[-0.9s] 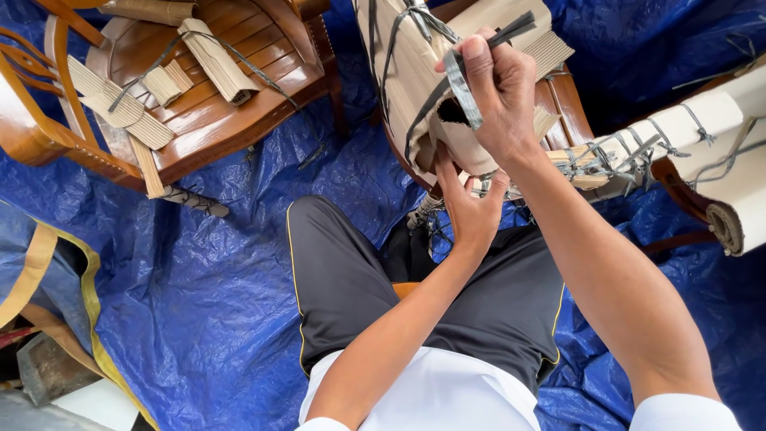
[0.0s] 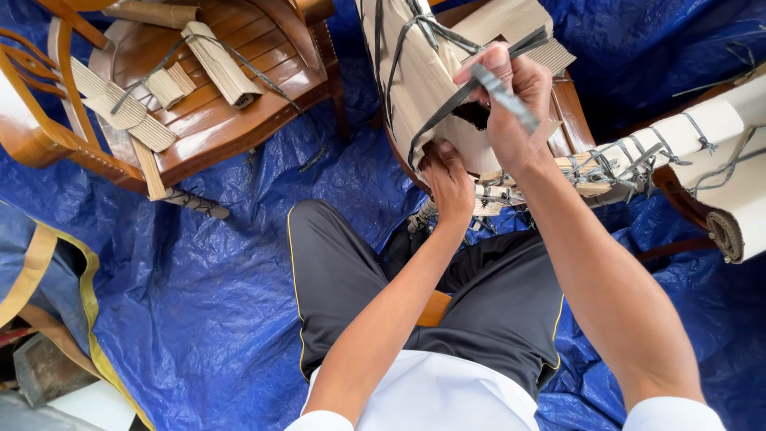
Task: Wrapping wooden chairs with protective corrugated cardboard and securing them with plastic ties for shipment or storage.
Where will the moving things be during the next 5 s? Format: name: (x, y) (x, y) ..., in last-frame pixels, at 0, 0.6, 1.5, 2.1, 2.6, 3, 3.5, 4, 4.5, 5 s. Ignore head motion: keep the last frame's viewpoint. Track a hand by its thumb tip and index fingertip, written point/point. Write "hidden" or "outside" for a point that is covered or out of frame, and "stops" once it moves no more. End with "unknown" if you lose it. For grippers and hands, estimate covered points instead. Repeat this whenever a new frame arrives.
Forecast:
dark gray plastic tie strip: (469, 86) (469, 88) (467, 84) (455, 87) (428, 63) (440, 70) (446, 84) (464, 91) (452, 90) (447, 91)
left hand: (453, 145)/(434, 135) (436, 151)/(436, 153) (451, 109)/(430, 91) (451, 111)/(439, 104) (416, 61)/(416, 47) (437, 73)/(453, 67) (401, 93)/(385, 107) (390, 58)/(395, 96) (390, 64)/(391, 99) (386, 77)/(386, 108)
right hand: (494, 55)/(460, 88) (488, 59)/(456, 87) (497, 44)/(466, 75) (464, 41)/(445, 68) (447, 60)/(440, 66) (455, 63)/(467, 59) (492, 66)/(510, 74) (549, 35)/(529, 63) (486, 74)/(458, 74) (493, 49)/(477, 78)

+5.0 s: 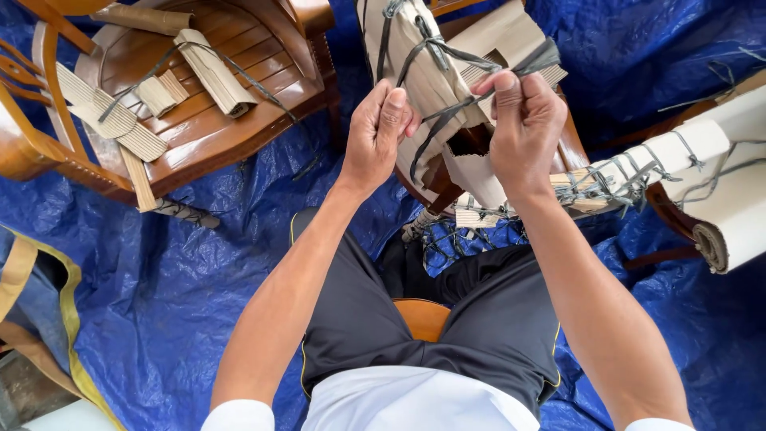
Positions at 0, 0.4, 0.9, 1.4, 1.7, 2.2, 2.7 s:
dark gray plastic tie strip: (457, 108) (441, 113) (451, 94) (461, 103) stops
left hand: (398, 94)/(395, 123) (407, 105)/(402, 124) (489, 89)/(468, 66) (454, 119)/(440, 118) (455, 122)/(440, 117) (455, 115)/(451, 98) (455, 114)/(452, 90)
right hand: (504, 69)/(486, 95) (450, 72)/(453, 81) (466, 111)/(460, 109) (466, 86)/(462, 90) (461, 86)/(470, 87) (463, 96)/(472, 86) (467, 121)/(464, 104)

